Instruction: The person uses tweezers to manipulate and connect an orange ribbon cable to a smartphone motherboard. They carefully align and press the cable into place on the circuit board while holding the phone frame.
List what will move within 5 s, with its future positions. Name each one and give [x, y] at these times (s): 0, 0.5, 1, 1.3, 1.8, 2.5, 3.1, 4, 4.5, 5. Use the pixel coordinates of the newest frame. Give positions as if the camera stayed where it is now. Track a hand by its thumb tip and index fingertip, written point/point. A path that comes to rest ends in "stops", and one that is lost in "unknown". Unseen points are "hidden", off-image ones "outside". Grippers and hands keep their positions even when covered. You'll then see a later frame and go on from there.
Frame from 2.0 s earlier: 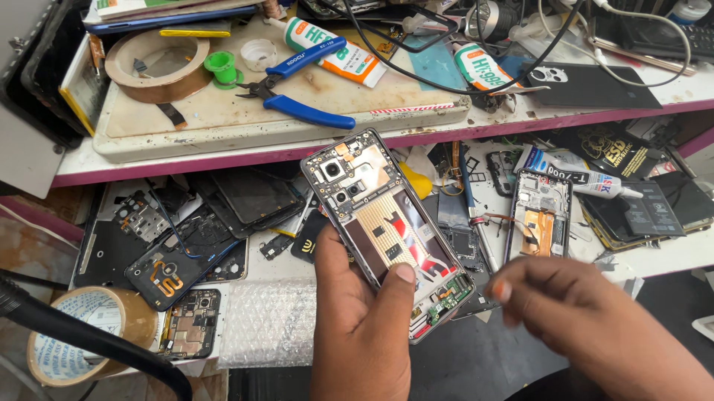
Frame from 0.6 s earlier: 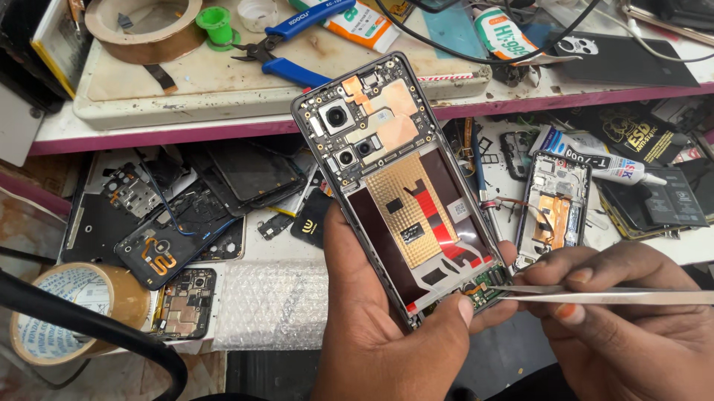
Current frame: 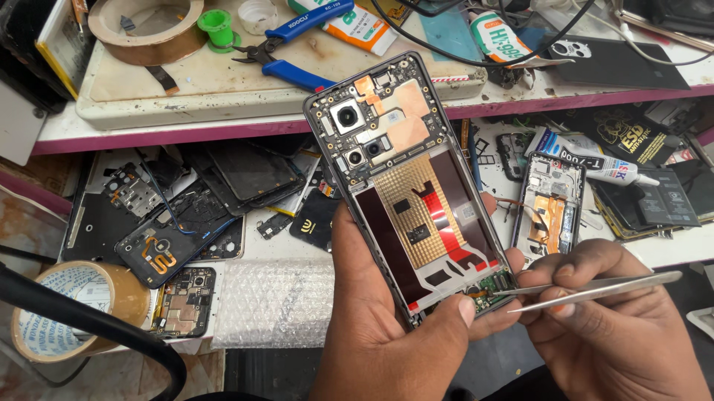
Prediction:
open smartphone frame with motherboard: [409, 189] [405, 189] [392, 195] [388, 203] [387, 204] [429, 211] [433, 217] [444, 236] [384, 210] [389, 194]
metal tweezers: [594, 291] [589, 298] [633, 291] [578, 349] [570, 344] [620, 282] [604, 302] [566, 279] [582, 315] [580, 319]
small green charging circuit board: [488, 292] [483, 283] [477, 281] [474, 284] [469, 288] [484, 317] [481, 324] [478, 342] [451, 295] [463, 290]
left hand: [453, 300]/[388, 165] [453, 300]/[379, 168] [470, 293]/[385, 175] [467, 278]/[389, 182] [451, 286]/[377, 169] [457, 303]/[421, 184] [457, 310]/[420, 186] [454, 315]/[433, 198] [420, 269]/[371, 179] [425, 263]/[380, 177]
right hand: [566, 294]/[573, 281] [557, 307]/[563, 287] [617, 298]/[604, 267] [494, 311]/[477, 297] [528, 296]/[503, 290] [606, 298]/[595, 266] [558, 312]/[564, 285] [543, 297]/[527, 276] [496, 307]/[475, 292] [489, 300]/[464, 302]

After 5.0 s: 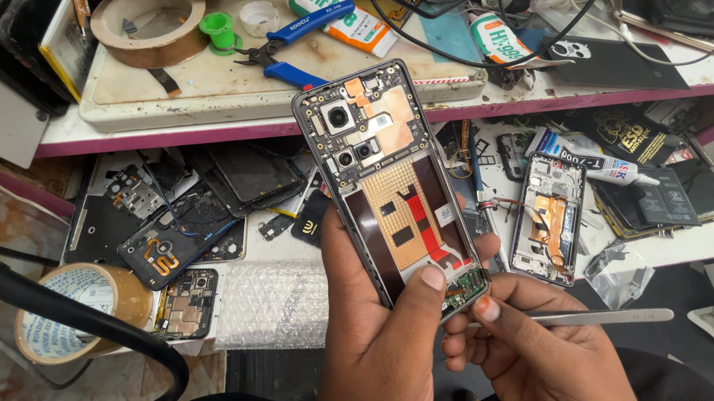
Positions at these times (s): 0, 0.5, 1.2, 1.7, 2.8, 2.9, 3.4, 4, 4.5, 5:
open smartphone frame with motherboard: [390, 195] [479, 201] [412, 207] [387, 203] [352, 203] [351, 202] [353, 208] [367, 206] [376, 216] [384, 210]
metal tweezers: [580, 319] [587, 318] [575, 318] [562, 312] [554, 269] [554, 280] [566, 299] [587, 328] [566, 346] [549, 354]
small green charging circuit board: [464, 290] [494, 288] [485, 293] [466, 283] [431, 273] [431, 272] [433, 278] [440, 277] [444, 284] [452, 288]
left hand: [426, 263]/[382, 178] [470, 287]/[445, 210] [454, 279]/[397, 204] [438, 269]/[368, 185] [403, 256]/[331, 172] [403, 258]/[333, 173] [404, 261]/[335, 175] [410, 261]/[345, 175] [414, 262]/[354, 184] [425, 265]/[373, 184]
right hand: [490, 300]/[465, 302] [501, 308]/[467, 287] [494, 308]/[473, 308] [500, 300]/[472, 297] [502, 277]/[506, 275] [502, 257]/[507, 256] [485, 256]/[489, 245] [504, 256]/[512, 235] [510, 319]/[516, 314] [508, 315]/[512, 327]

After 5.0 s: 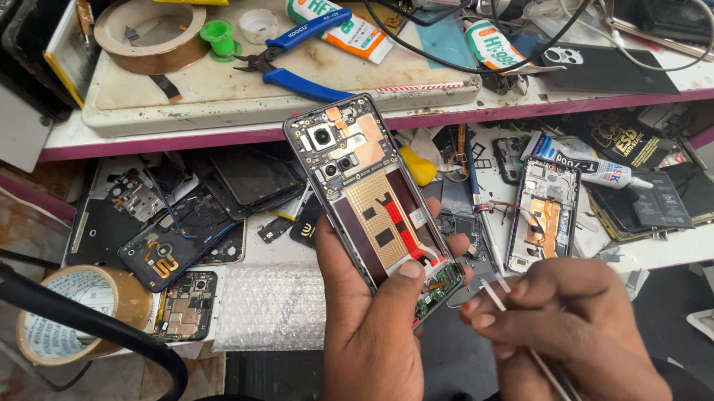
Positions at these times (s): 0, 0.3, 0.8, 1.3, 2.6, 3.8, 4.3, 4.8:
open smartphone frame with motherboard: [375, 212] [364, 214] [361, 214] [361, 206] [379, 210] [401, 232] [384, 230] [374, 223]
metal tweezers: [535, 351] [504, 351] [535, 331] [539, 336] [575, 346] [593, 335] [533, 293] [554, 282]
small green charging circuit board: [441, 286] [432, 287] [422, 289] [424, 290] [448, 289] [501, 264] [488, 235] [496, 241]
left hand: [414, 264]/[364, 186] [402, 264]/[349, 183] [381, 245]/[344, 175] [390, 245]/[346, 175] [415, 311]/[363, 176] [426, 290]/[396, 193] [416, 280]/[377, 192] [405, 278]/[357, 184]
right hand: [497, 313]/[500, 325] [466, 324]/[484, 312] [499, 307]/[510, 295] [495, 314]/[500, 299] [496, 295]/[492, 278] [522, 272]/[509, 257] [508, 245]/[509, 236] [696, 205]/[687, 199]

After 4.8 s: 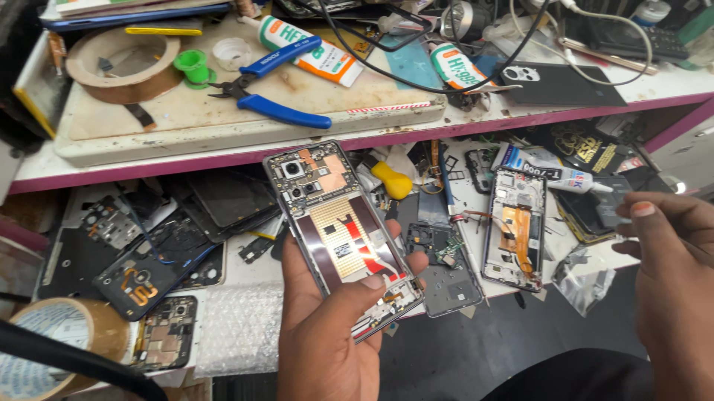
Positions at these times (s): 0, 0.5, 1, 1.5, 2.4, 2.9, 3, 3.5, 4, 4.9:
open smartphone frame with motherboard: [344, 237] [361, 243] [387, 232] [400, 233] [410, 237] [415, 237] [418, 240] [390, 236] [378, 230] [358, 222]
metal tweezers: [522, 283] [540, 273] [650, 286] [559, 339] [547, 343] [535, 354] [528, 355] [530, 353] [504, 342] [486, 354]
orange ribbon cable: [489, 217] [499, 223] [603, 245] [480, 307] [479, 317] [473, 329] [467, 334] [454, 334] [426, 319] [383, 292]
left hand: [374, 288]/[327, 200] [392, 303]/[345, 207] [411, 347]/[370, 202] [421, 353]/[384, 207] [422, 358]/[399, 205] [431, 320]/[402, 212] [431, 328]/[404, 216] [424, 322]/[395, 213] [402, 327]/[374, 205] [390, 305]/[354, 202]
right hand: [638, 204]/[631, 199] [513, 248]/[528, 247] [547, 241]/[546, 239] [466, 316]/[463, 292] [469, 327]/[461, 300] [464, 329]/[454, 302] [461, 328]/[453, 306] [459, 331]/[455, 298] [444, 344]/[437, 317] [445, 331]/[426, 325]

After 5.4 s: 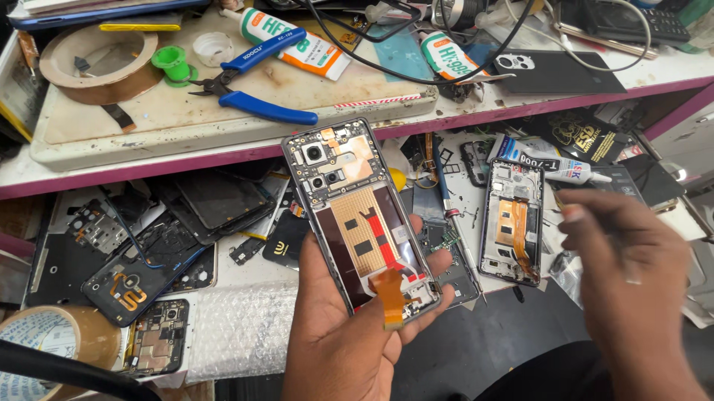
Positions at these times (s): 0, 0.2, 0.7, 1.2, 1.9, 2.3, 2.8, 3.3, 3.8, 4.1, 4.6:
open smartphone frame with motherboard: [361, 223] [364, 223] [371, 227] [362, 227] [365, 224] [384, 219] [378, 228] [371, 232] [369, 229] [370, 223] [375, 218]
metal tweezers: [524, 291] [534, 275] [464, 269] [550, 279] [517, 332] [515, 324] [511, 327] [510, 330] [504, 334] [502, 318] [536, 320]
small green charging circuit board: [445, 239] [445, 239] [447, 240] [490, 226] [374, 321] [393, 315] [393, 314] [387, 316] [386, 314] [377, 316] [382, 320]
orange ribbon cable: [389, 294] [391, 294] [392, 288] [390, 283] [419, 282] [440, 300] [436, 295] [425, 288] [431, 292] [437, 294] [443, 307]
left hand: [396, 290]/[351, 197] [400, 291]/[353, 198] [405, 290]/[366, 203] [392, 301]/[360, 203] [390, 296]/[363, 198] [399, 295]/[384, 206] [399, 300]/[372, 202] [399, 295]/[368, 201] [400, 311]/[373, 202] [399, 316]/[373, 202] [401, 319]/[371, 198]
right hand: [568, 210]/[566, 200] [505, 243]/[505, 225] [467, 251]/[455, 225] [500, 237]/[509, 219] [446, 310]/[441, 290] [455, 303]/[442, 287] [451, 299]/[446, 286] [447, 298]/[440, 285] [458, 308]/[440, 284] [444, 301]/[441, 264] [449, 296]/[450, 263]

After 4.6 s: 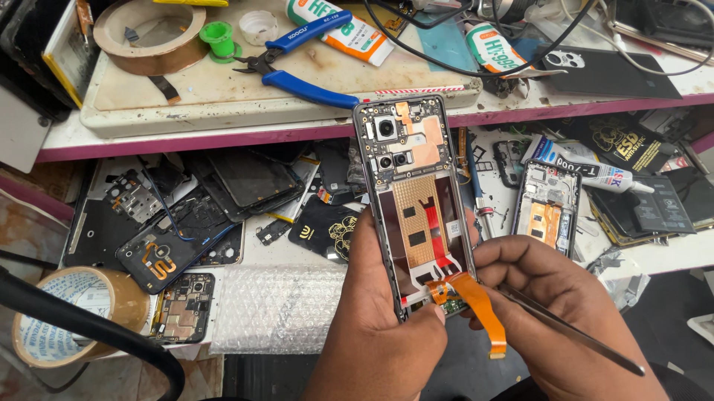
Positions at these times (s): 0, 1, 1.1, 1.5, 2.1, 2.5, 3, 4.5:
open smartphone frame with motherboard: [415, 209] [462, 210] [461, 210] [446, 204] [427, 199] [428, 196] [454, 201] [459, 203]
metal tweezers: [569, 330] [604, 338] [603, 339] [606, 341] [590, 345] [594, 351] [594, 349] [583, 348]
small green charging circuit board: [452, 304] [483, 306] [482, 307] [488, 303] [479, 303] [482, 304] [488, 304] [489, 302]
orange ribbon cable: [481, 305] [490, 346] [489, 346] [493, 341] [460, 344] [464, 345] [479, 346] [489, 346]
left hand: [434, 313]/[412, 189] [440, 339]/[434, 205] [443, 337]/[436, 207] [444, 328]/[440, 191] [479, 311]/[426, 197] [476, 310]/[419, 195] [470, 313]/[423, 200] [468, 322]/[420, 201]
right hand: [478, 297]/[480, 264] [498, 315]/[489, 288] [497, 312]/[490, 288] [498, 311]/[487, 281] [494, 315]/[491, 279] [493, 319]/[495, 281] [496, 319]/[499, 282] [503, 320]/[499, 282]

